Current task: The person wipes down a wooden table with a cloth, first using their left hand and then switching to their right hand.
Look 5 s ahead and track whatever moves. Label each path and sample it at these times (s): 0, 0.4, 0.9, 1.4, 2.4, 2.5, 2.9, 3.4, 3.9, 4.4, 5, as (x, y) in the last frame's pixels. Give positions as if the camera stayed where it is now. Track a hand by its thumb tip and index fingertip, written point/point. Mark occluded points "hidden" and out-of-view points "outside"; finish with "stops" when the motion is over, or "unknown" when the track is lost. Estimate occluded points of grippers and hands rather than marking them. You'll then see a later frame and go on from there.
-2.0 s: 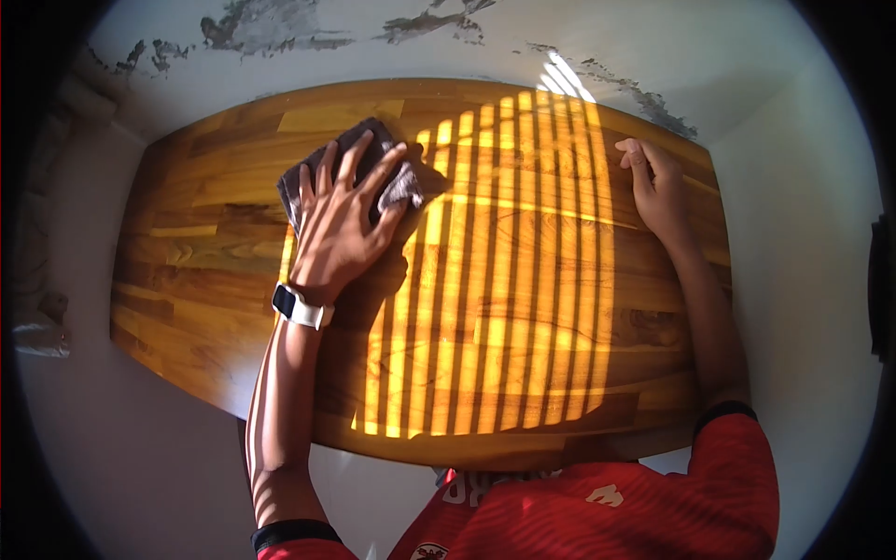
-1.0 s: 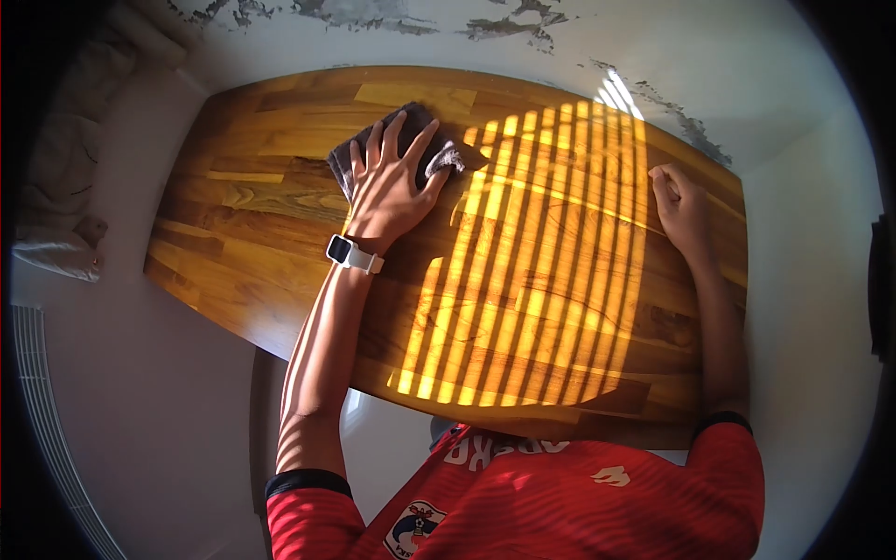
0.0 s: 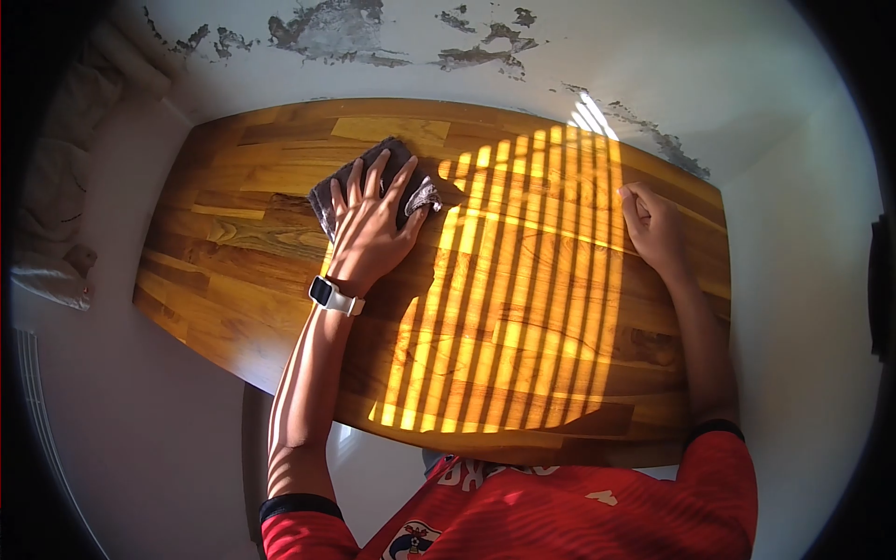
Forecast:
folded gray cloth: (374, 192) (377, 193) (347, 174) (361, 162) (486, 221) (447, 199) (469, 219) (441, 205) (428, 202) (374, 183) (395, 183)
left hand: (418, 210)/(410, 157) (419, 212)/(413, 159) (395, 180)/(382, 139) (410, 174)/(399, 130) (526, 266)/(525, 193) (489, 237)/(474, 163) (508, 285)/(504, 185) (481, 257)/(451, 158) (476, 241)/(465, 167) (427, 201)/(394, 146) (444, 208)/(417, 149)
right hand: (623, 192)/(623, 196) (633, 198)/(634, 196) (611, 192)/(614, 195) (569, 182)/(570, 178) (553, 185)/(567, 190) (554, 184)/(568, 191) (554, 180)/(571, 190) stops

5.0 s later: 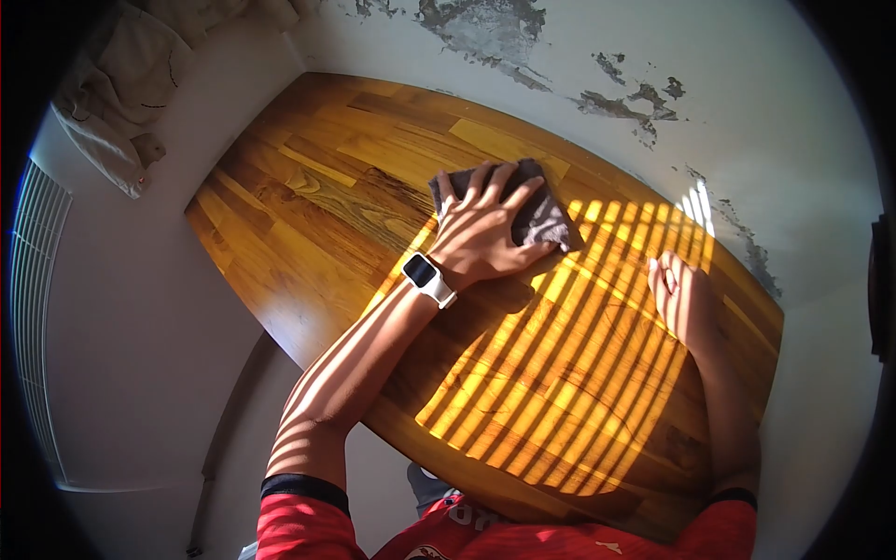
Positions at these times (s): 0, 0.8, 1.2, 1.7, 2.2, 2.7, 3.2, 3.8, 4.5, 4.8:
folded gray cloth: (504, 204) (503, 211) (438, 177) (542, 241) (552, 245) (584, 303) (499, 203) (540, 237) (501, 201) (448, 182)
left hand: (544, 248)/(536, 180) (547, 257)/(535, 183) (494, 200)/(462, 147) (570, 296)/(583, 221) (569, 304)/(590, 224) (618, 377)/(642, 308) (538, 243)/(547, 203) (575, 288)/(590, 246) (532, 249)/(552, 193) (491, 212)/(499, 164)
right hand: (654, 262)/(666, 278) (683, 291)/(696, 311) (711, 350)/(716, 379) (752, 368)/(744, 400) (743, 366)/(735, 399) (741, 364)/(732, 398) (739, 364)/(730, 396) (740, 364)/(731, 399) (711, 302)/(724, 331) (695, 218)/(709, 250)

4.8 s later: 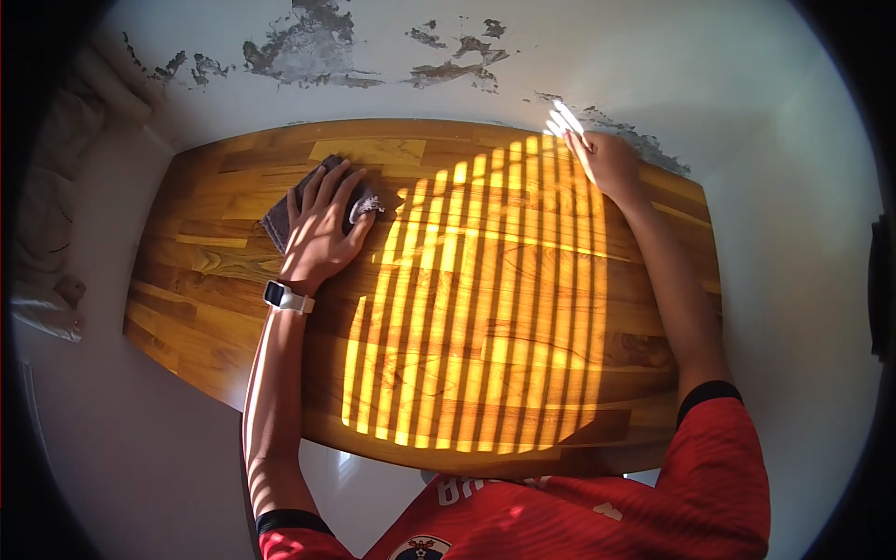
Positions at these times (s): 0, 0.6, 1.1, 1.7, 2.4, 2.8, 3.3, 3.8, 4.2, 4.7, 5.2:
folded gray cloth: (319, 207) (310, 209) (385, 227) (329, 215) (326, 212) (344, 212) (331, 213) (306, 204) (391, 227) (333, 213) (316, 212)
left hand: (367, 216)/(358, 170) (357, 210)/(348, 171) (439, 256)/(442, 200) (376, 223)/(374, 178) (375, 219)/(369, 177) (395, 230)/(388, 179) (376, 233)/(351, 173) (340, 210)/(313, 167) (433, 263)/(415, 188) (371, 226)/(348, 173) (363, 216)/(372, 179)
right hand: (567, 136)/(594, 160) (568, 127)/(583, 152) (570, 129)/(580, 148) (569, 129)/(582, 151) (568, 127)/(588, 155) (566, 130)/(590, 156) (568, 134)/(595, 154) (566, 135)/(573, 139) (557, 146)/(573, 155) (503, 201)/(491, 196) (529, 149)/(527, 149)

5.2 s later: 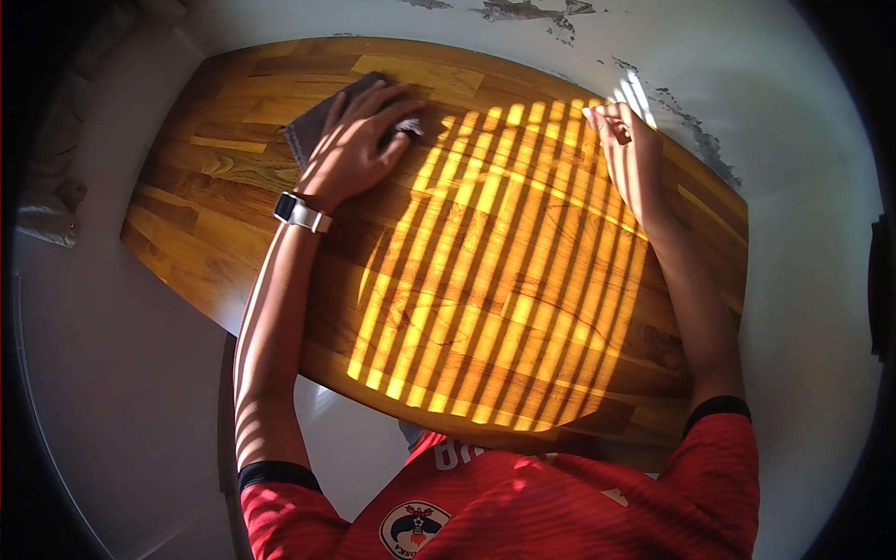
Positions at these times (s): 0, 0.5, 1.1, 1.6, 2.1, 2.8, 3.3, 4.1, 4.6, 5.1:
folded gray cloth: (350, 123) (293, 124) (386, 124) (358, 124) (419, 110) (449, 110) (431, 112) (321, 108) (469, 154) (338, 106)
left hand: (401, 137)/(419, 100) (333, 125)/(297, 87) (420, 160)/(404, 87) (405, 158)/(383, 90) (460, 144)/(449, 77) (491, 143)/(484, 82) (465, 155)/(459, 87) (360, 117)/(338, 73) (505, 201)/(511, 126) (372, 111)/(362, 72)
right hand: (595, 110)/(592, 110) (494, 259)/(472, 209) (524, 234)/(512, 179) (575, 212)/(563, 186) (681, 259)/(670, 233) (688, 256)/(690, 212) (659, 204)/(657, 170) (659, 146)/(656, 133) (647, 139)/(643, 123) (646, 139)/(644, 121)

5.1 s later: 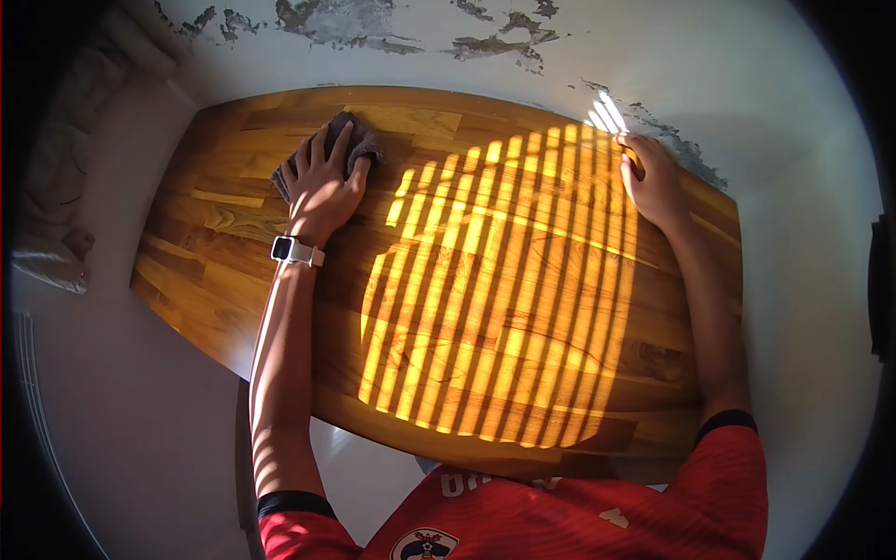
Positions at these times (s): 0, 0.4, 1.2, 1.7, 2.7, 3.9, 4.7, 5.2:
folded gray cloth: (326, 160) (432, 193) (357, 155) (344, 159) hidden hidden (352, 158) (345, 161)
left hand: (358, 162)/(346, 124) (473, 229)/(467, 155) (397, 176)/(377, 126) (384, 174)/(361, 126) unknown
right hand: (624, 157)/(620, 139) (628, 155)/(620, 139) (615, 155)/(619, 137) (615, 156)/(620, 138) (631, 144)/(626, 137) (628, 147)/(626, 134) (631, 146)/(637, 147) (628, 142)/(636, 143)

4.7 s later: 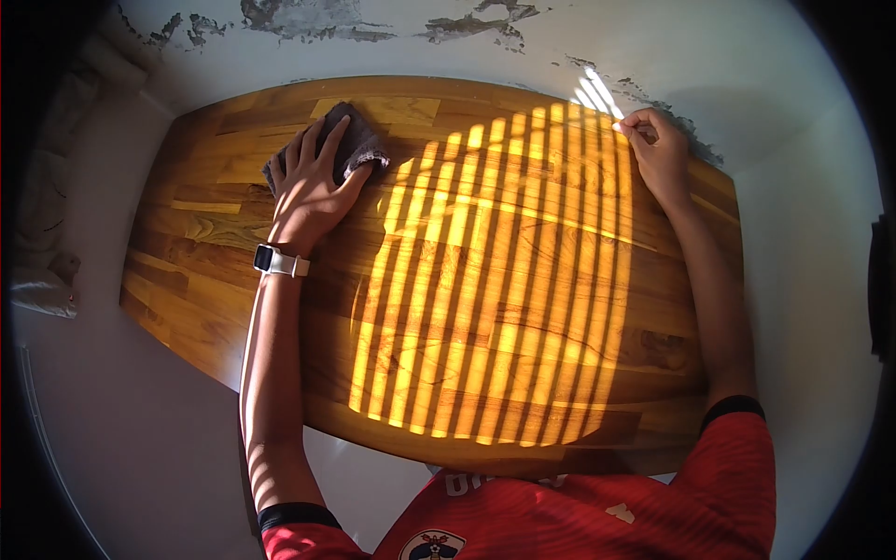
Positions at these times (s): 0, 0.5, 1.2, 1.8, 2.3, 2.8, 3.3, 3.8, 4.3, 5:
folded gray cloth: (326, 154) (319, 158) (311, 164) (320, 164) (332, 163) (349, 171) (273, 176) (342, 165) (344, 169) (289, 169)
left hand: (360, 168)/(341, 119) (360, 165)/(366, 127) (364, 163)/(344, 114) (373, 165)/(384, 126) (380, 169)/(391, 131) (404, 181)/(413, 141) (313, 160)/(312, 127) (388, 174)/(400, 130) (397, 178)/(406, 136) (337, 162)/(336, 125)
right hand: (622, 123)/(628, 124) (618, 120)/(627, 120) (619, 122)/(629, 124) (620, 127)/(628, 126) (629, 121)/(637, 124) (630, 121)/(639, 120) (630, 120)/(648, 119) (630, 121)/(651, 120) (631, 120)/(652, 121) (628, 120)/(633, 116)

